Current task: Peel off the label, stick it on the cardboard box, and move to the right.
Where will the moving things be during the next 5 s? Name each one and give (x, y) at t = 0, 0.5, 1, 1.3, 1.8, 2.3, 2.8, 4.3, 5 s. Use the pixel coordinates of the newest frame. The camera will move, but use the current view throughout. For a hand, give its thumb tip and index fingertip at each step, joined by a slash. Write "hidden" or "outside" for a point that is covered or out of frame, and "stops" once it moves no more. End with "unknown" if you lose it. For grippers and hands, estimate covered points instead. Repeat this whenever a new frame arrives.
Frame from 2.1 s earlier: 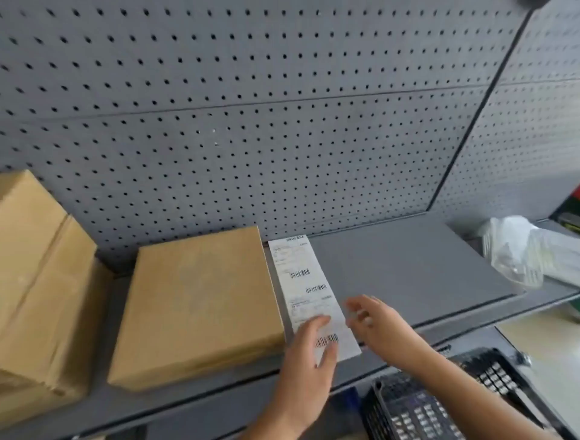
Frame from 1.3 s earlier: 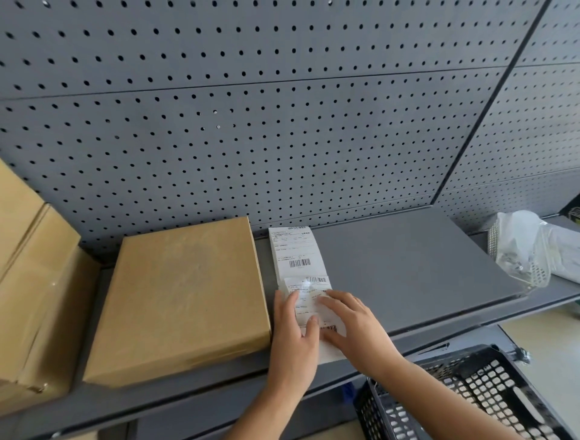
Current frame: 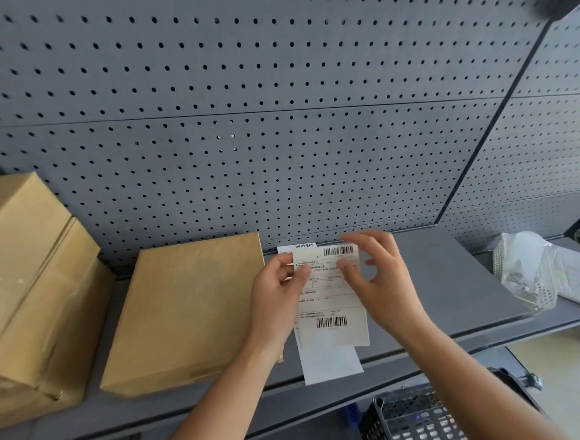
white shipping label: (330, 295) (329, 304) (323, 301) (324, 299) (329, 303) (327, 301) (321, 293) stops
long white label backing strip: (326, 349) (319, 352) (313, 352) (311, 351) (309, 354) (301, 349) (303, 347) (298, 344) (294, 347)
left hand: (307, 265)/(307, 260) (295, 258)/(310, 258) (290, 258)/(309, 261) (290, 251)/(308, 262) (291, 254)/(304, 257) (291, 249)/(302, 256) (288, 246)/(298, 252) (293, 251)/(296, 250) (294, 249)/(299, 250)
right hand: (340, 260)/(338, 240) (307, 255)/(299, 251) (305, 254)/(296, 246) (305, 253)/(299, 246) (307, 255)/(306, 248) (306, 254)/(302, 246) (294, 268)/(298, 243) (305, 247)/(298, 243) (305, 247)/(302, 244)

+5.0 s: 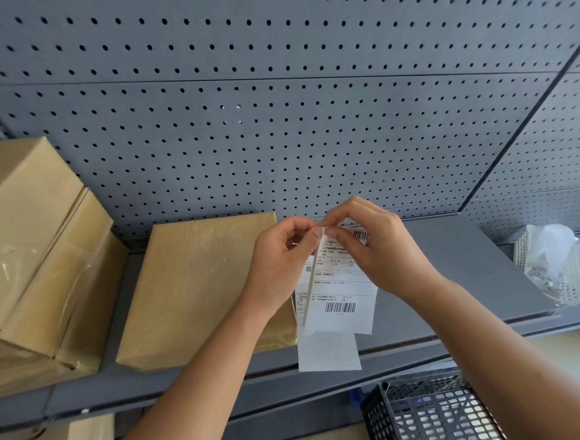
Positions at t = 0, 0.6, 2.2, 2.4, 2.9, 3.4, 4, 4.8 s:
white shipping label: (343, 281) (345, 290) (347, 221) (360, 213) (387, 223) (353, 260) (258, 254) (205, 266)
long white label backing strip: (326, 337) (325, 347) (345, 300) (346, 297) (344, 298) (329, 299) stops
left hand: (318, 232)/(322, 233) (322, 233)/(325, 230) (304, 248)/(307, 256) (308, 244)/(302, 261) (308, 249)/(309, 263) (276, 231)/(296, 224) (238, 230)/(250, 235) (178, 253)/(185, 257)
right hand: (330, 230)/(326, 226) (331, 231)/(327, 222) (390, 185)/(387, 180) (403, 174)/(400, 170) (413, 185)/(415, 182) (372, 187)/(370, 181) (260, 189)/(249, 181) (235, 250)/(230, 256)

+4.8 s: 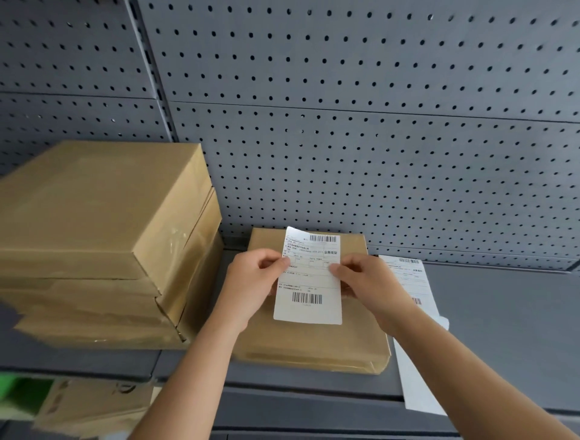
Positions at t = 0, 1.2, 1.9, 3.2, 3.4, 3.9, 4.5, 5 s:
flat brown cardboard box: (310, 299) (310, 299) (310, 299) (310, 299) (310, 299) (307, 300) (332, 286) (535, 280)
white shipping label: (309, 276) (306, 288) (306, 287) (305, 290) (305, 290) (306, 291) (332, 275) (548, 268)
left hand: (286, 259)/(290, 264) (291, 260)/(287, 239) (286, 267)/(282, 242) (295, 334)/(299, 289) (284, 329)/(277, 284) (257, 297)/(236, 277) (283, 290)/(279, 274) (493, 285)/(473, 267)
right hand: (334, 266)/(328, 271) (327, 267)/(329, 254) (331, 272)/(335, 250) (298, 338)/(305, 297) (320, 343)/(327, 301) (369, 317)/(394, 288) (386, 301)/(385, 284) outside

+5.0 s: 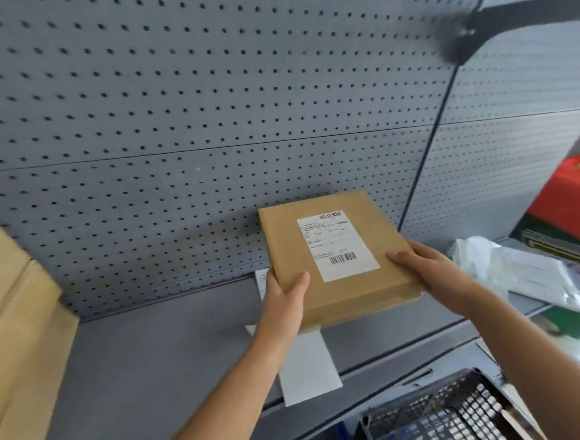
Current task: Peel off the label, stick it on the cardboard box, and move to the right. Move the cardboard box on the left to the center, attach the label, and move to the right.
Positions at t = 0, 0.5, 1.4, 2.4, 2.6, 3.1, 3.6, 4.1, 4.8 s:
flat brown cardboard box: (337, 257) (399, 269) (389, 276) stops
brown cardboard box with side seam: (11, 263) (11, 263) (11, 263) outside outside (54, 309) (151, 347) (152, 360) (150, 360)
white shipping label: (337, 245) (397, 262) (387, 267) stops
left hand: (310, 270)/(300, 260) (378, 283)/(357, 277) (175, 208)/(159, 197) outside outside outside (70, 374)/(81, 371) (88, 389)/(92, 381) (166, 334)/(156, 303)
right hand: (394, 252)/(389, 246) (441, 268)/(438, 261) (294, 216)/(293, 200) outside outside (160, 256)/(153, 250) (230, 310)/(220, 300) (228, 328)/(216, 315) (294, 320)/(287, 292)

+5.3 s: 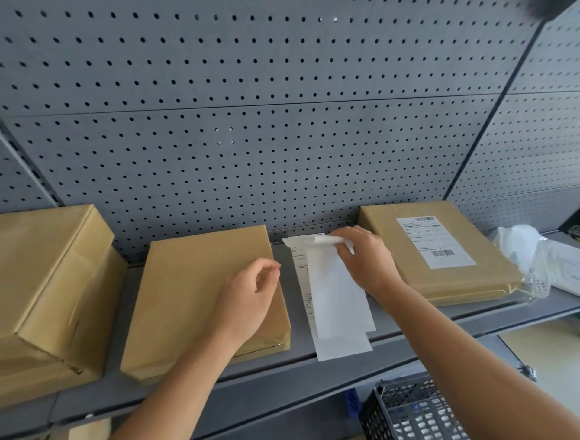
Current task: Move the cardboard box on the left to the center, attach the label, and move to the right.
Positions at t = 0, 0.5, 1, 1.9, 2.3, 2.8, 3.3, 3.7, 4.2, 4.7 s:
white shipping label: hidden hidden (350, 269) (323, 260) (326, 270) (334, 284) (332, 281) (331, 278) (323, 283) (330, 282)
long white label backing strip: (333, 292) (350, 285) (351, 303) (327, 314) (328, 326) (333, 338) (337, 331) (337, 325) (322, 330) (327, 331)
left hand: (275, 269)/(281, 265) (311, 255)/(333, 289) (325, 261)/(326, 253) (313, 274)/(293, 223) (293, 245)/(287, 239) (310, 262)/(298, 229) (301, 235)/(299, 227) (312, 238)/(304, 231) (305, 242)/(298, 239) (321, 248)/(322, 242)
right hand: (339, 241)/(331, 235) (374, 230)/(357, 219) (375, 280)/(362, 265) (340, 260)/(342, 238) (346, 263)/(342, 234) (329, 251)/(329, 234) (317, 245)/(312, 240) (324, 243)/(320, 243) (336, 244)/(332, 248) (344, 243)/(337, 244)

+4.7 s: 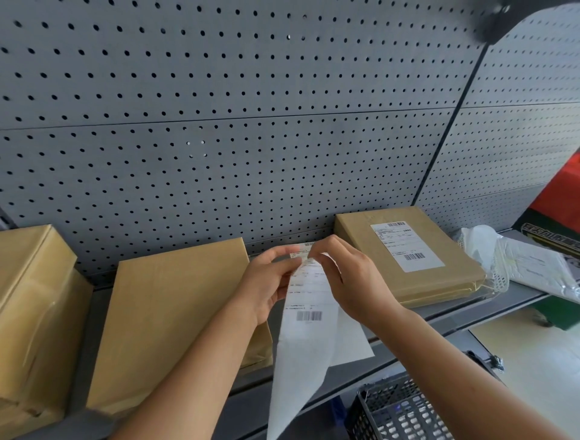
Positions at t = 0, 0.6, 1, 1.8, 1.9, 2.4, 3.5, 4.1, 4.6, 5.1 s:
white shipping label: (310, 293) (324, 247) (321, 238) (263, 259) (250, 269) (199, 277) (187, 302) (188, 305) (183, 305) (189, 301)
long white label backing strip: (310, 345) (328, 308) (350, 333) (305, 301) stops
left hand: (300, 259)/(301, 252) (303, 267)/(298, 277) (304, 276)/(300, 264) (229, 237)/(251, 246) (235, 253)/(241, 249) (168, 264)/(174, 260) (155, 292)/(152, 286) (167, 287)/(168, 261) (170, 288)/(171, 260) (153, 291)/(151, 261)
right hand: (323, 253)/(316, 255) (357, 209)/(349, 208) (364, 188)/(352, 185) (274, 216)/(261, 213) (255, 222)/(242, 218) (221, 236)/(223, 213) (203, 282)/(209, 270) (201, 283)/(196, 266) (185, 289)/(184, 265) (209, 279)/(214, 256)

